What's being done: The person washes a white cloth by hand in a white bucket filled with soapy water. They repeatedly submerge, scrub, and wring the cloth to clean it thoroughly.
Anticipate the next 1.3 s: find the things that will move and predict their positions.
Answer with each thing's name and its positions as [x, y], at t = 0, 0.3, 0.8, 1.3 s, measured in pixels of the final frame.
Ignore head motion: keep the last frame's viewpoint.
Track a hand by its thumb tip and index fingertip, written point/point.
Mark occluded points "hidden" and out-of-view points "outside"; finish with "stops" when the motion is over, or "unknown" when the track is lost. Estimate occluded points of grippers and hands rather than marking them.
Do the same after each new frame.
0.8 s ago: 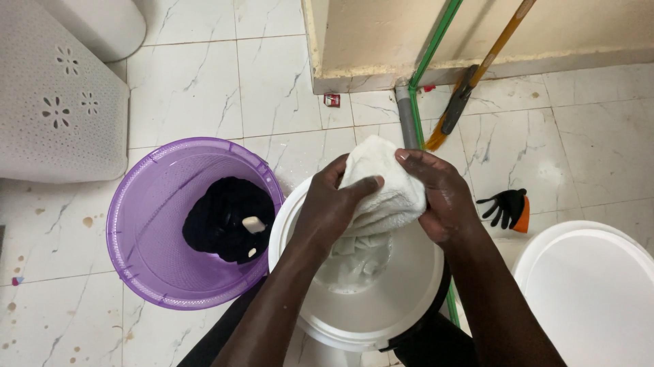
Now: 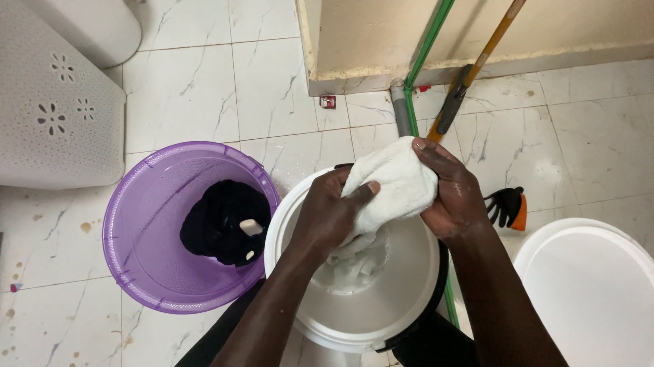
white cloth: [391, 185] [388, 185] [384, 184] [379, 189]
left hand: [377, 185]/[380, 178] [379, 184]/[379, 174] [371, 178]/[375, 177] [369, 173]/[378, 179]
right hand: [414, 144]/[407, 142] [412, 145]/[405, 143] [404, 146]/[394, 146] [386, 158]/[379, 159]

